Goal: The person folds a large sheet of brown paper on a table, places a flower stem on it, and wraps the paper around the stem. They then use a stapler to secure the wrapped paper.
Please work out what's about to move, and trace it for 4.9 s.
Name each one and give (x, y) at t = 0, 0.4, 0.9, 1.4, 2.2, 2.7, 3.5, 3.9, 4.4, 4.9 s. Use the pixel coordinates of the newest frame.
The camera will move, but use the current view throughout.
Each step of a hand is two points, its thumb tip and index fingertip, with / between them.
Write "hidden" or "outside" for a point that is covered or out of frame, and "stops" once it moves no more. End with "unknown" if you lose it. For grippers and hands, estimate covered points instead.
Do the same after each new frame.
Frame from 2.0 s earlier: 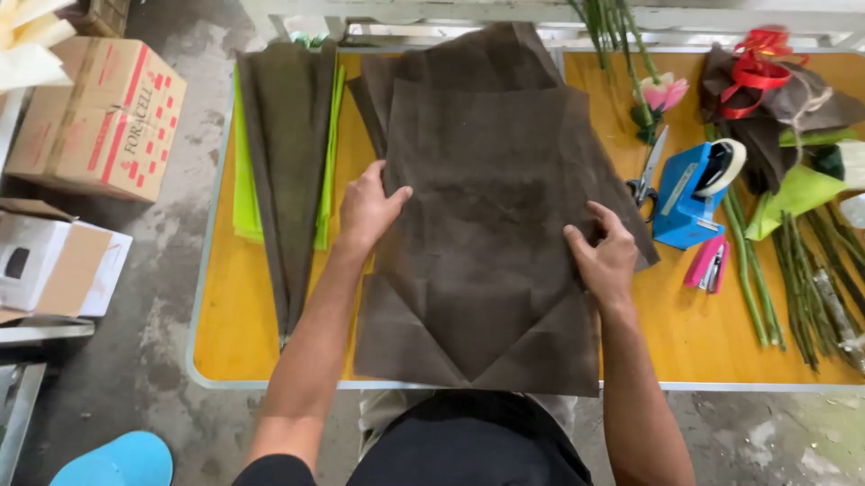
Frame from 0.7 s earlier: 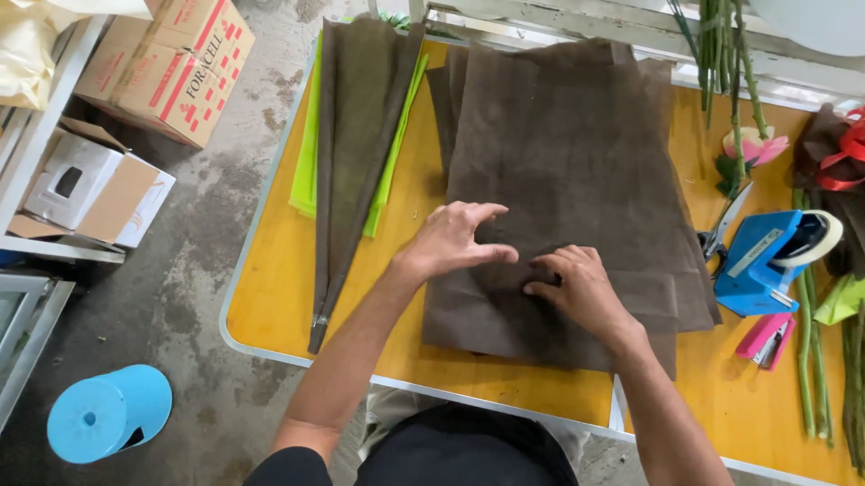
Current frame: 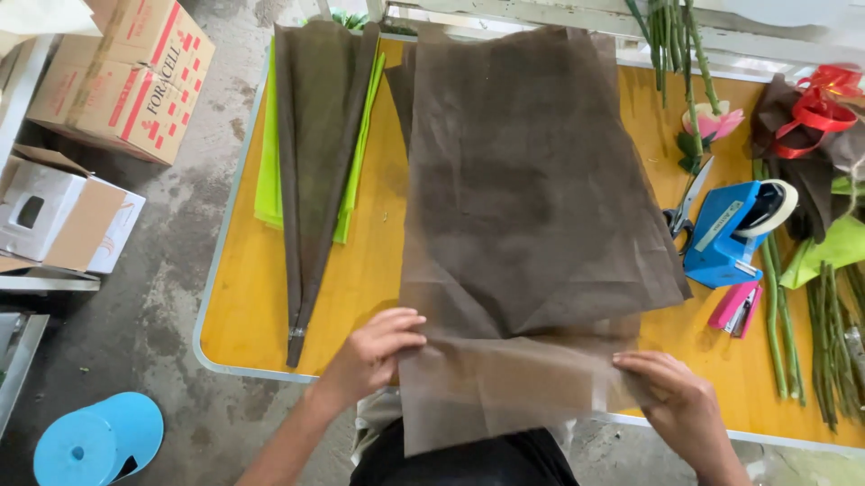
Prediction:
brown wrapping paper sheet: (520, 236) (562, 208) (495, 215) (503, 200) (496, 201) (495, 202) (499, 199) (497, 194) stops
left hand: (405, 340)/(423, 336) (424, 190)/(448, 174) (360, 311)/(397, 301) (393, 346)/(399, 338) (390, 325)/(372, 320) (393, 322)/(373, 308) (403, 316)/(419, 304) (457, 328)/(457, 291) (453, 332)/(456, 288) (458, 330)/(457, 285)
right hand: (633, 382)/(615, 362) (758, 225)/(742, 184) (594, 371)/(577, 354) (606, 363)/(596, 350) (591, 325)/(594, 327) (589, 324)/(597, 326) (596, 323)/(607, 328) (594, 317)/(606, 323) (383, 326)/(381, 290) (490, 284)/(502, 246)

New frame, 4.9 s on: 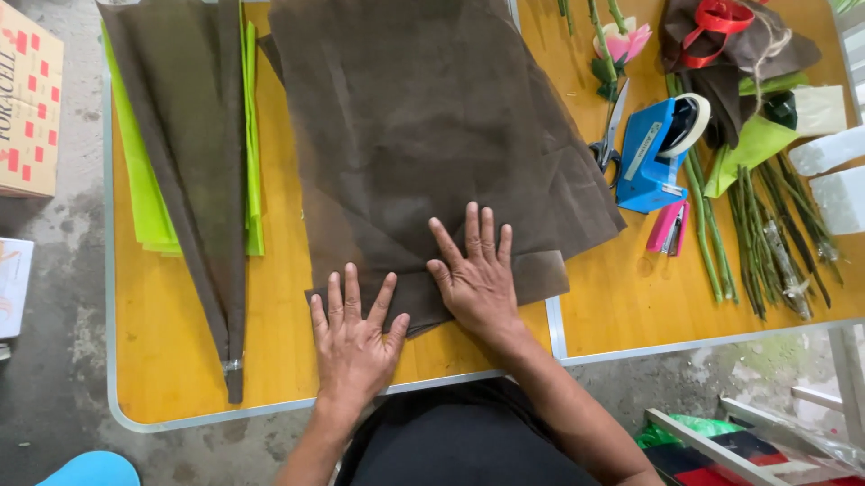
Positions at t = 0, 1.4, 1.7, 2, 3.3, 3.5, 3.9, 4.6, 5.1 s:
brown wrapping paper sheet: (416, 159) (414, 150) (417, 155) (418, 155) (425, 162) (442, 170) (452, 184) (499, 214) (480, 217)
left hand: (406, 320)/(393, 274) (387, 318)/(367, 272) (388, 320)/(369, 274) (388, 318)/(372, 275) (358, 329)/(337, 326) (378, 333)/(347, 301) (465, 391)/(451, 357) (326, 184)/(238, 55) (289, 145)/(291, 122)
right hand: (429, 264)/(433, 221) (497, 241)/(508, 201) (480, 253)/(496, 210) (408, 279)/(405, 237) (396, 382)/(395, 354) (428, 343)/(434, 328) (465, 354)/(467, 338) (608, 384)/(596, 361) (618, 354)/(607, 365)

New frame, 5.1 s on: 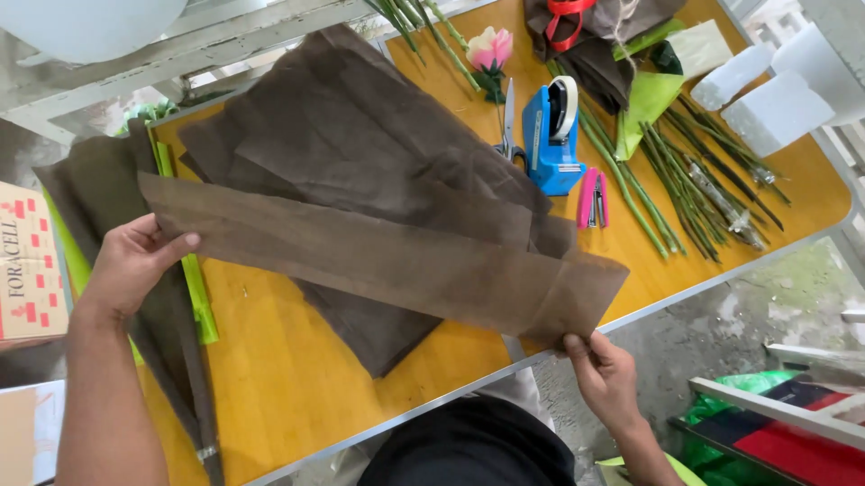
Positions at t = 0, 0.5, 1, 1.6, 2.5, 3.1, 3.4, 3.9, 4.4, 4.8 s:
brown wrapping paper sheet: (392, 250) (388, 251) (397, 259) (386, 258) (382, 258) (376, 258) (375, 258) (374, 260) (366, 262) (364, 255)
left hand: (197, 240)/(199, 219) (208, 220)/(191, 227) (226, 224)/(203, 236) (569, 334)/(569, 283) (554, 296)/(554, 252) (551, 293)/(554, 249) (550, 294)/(553, 250) (550, 297)/(552, 253) (543, 286)/(548, 246) (536, 298)/(538, 265)
right hand: (571, 341)/(567, 354) (569, 319)/(588, 294) (561, 318)/(562, 309) (562, 313)/(561, 304) (545, 327)/(548, 307) (533, 355)/(533, 331) (561, 364)/(556, 342) (548, 360)/(547, 346) (530, 328)/(537, 331) (532, 308)/(536, 303)

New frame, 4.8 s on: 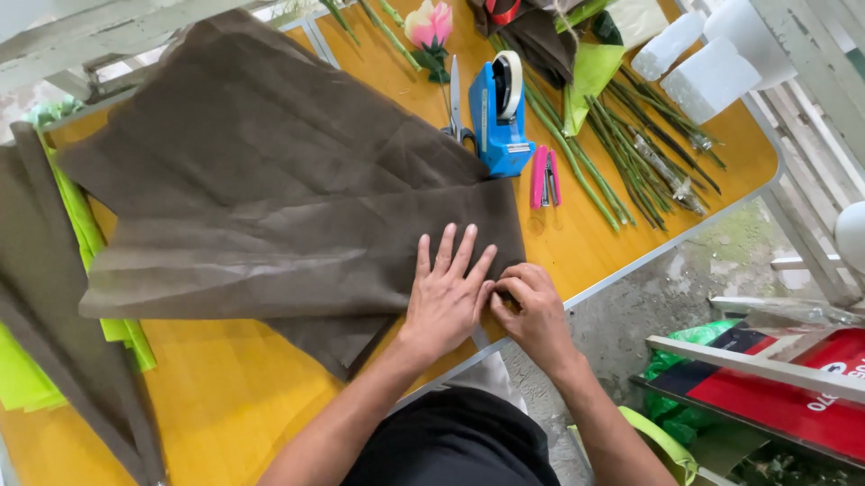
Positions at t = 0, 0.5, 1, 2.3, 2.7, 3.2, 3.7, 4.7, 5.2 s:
brown wrapping paper sheet: (311, 257) (314, 255) (312, 257) (318, 256) (314, 253) (314, 258) (335, 264) (396, 192) (341, 211)
blue tape dispenser: (500, 116) (500, 116) (500, 116) (515, 81) stops
pink stapler: (545, 177) (545, 177) (545, 177) (545, 177) (566, 158) (577, 165) stops
left hand: (494, 284)/(493, 249) (488, 303)/(485, 252) (484, 303)/(484, 251) (486, 306)/(485, 250) (487, 303)/(486, 250) (482, 300)/(478, 244) (486, 318)/(482, 251) (199, 181)/(193, 170) (170, 178)/(210, 142)
right hand: (491, 293)/(494, 289) (525, 290)/(528, 292) (527, 289)/(523, 281) (510, 126)/(563, 67) (553, 180)/(552, 173) (464, 329)/(474, 278) (494, 243)/(529, 205) (621, 262)/(617, 296) (431, 362)/(423, 356)

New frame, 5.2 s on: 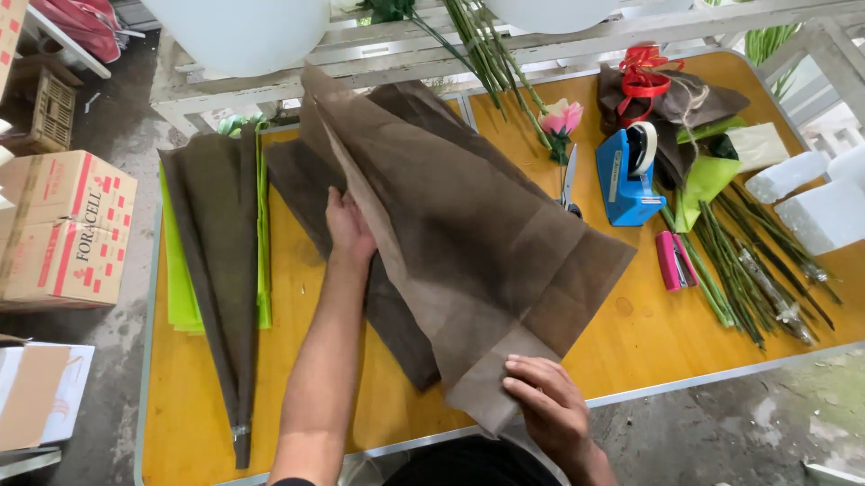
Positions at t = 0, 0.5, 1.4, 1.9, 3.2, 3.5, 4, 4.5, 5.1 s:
brown wrapping paper sheet: (459, 243) (449, 233) (432, 213) (416, 211) (413, 210) (409, 216) (428, 215) stops
long light green flower stem: (696, 263) (696, 263) (696, 263) (696, 263) (701, 236) (747, 235) (435, 205) (439, 312) (435, 303)
left hand: (332, 187)/(367, 168) (344, 220)/(332, 213) (517, 350)/(536, 328) (530, 368)/(545, 343) (530, 367)/(542, 341) (528, 366)/(539, 342) (440, 253)/(452, 231) (466, 325)/(467, 323) (504, 308)/(507, 298)
right hand: (512, 390)/(507, 383) (524, 370)/(509, 361) (559, 322)/(547, 299) (655, 284)/(659, 268) (752, 338)/(737, 314) (748, 371)/(738, 356) (461, 380)/(455, 362) (555, 392)/(556, 385) (582, 295)/(585, 289)

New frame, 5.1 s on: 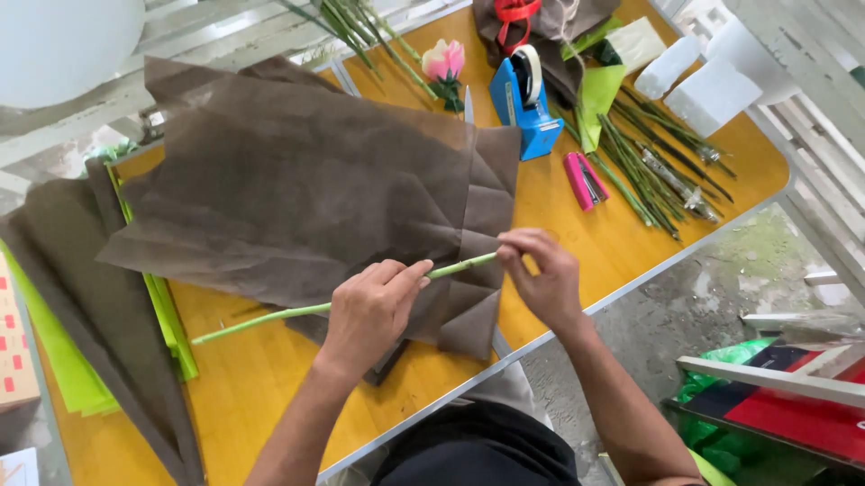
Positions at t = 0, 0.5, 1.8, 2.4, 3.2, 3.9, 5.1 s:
long light green flower stem: (345, 302) (367, 270) (434, 166) (435, 164) (437, 181) (435, 193) (357, 331)
left hand: (424, 282)/(427, 271) (441, 243)/(446, 237) (520, 139)/(524, 137) (521, 132)/(528, 134) (523, 162)/(524, 163) (523, 182)/(521, 184) (441, 327)/(442, 331)
right hand: (500, 245)/(500, 238) (543, 114)/(541, 119) (560, 128)/(573, 132) (560, 128)/(581, 120) (558, 122)/(551, 136) (563, 142)/(561, 143) (480, 313)/(472, 298)

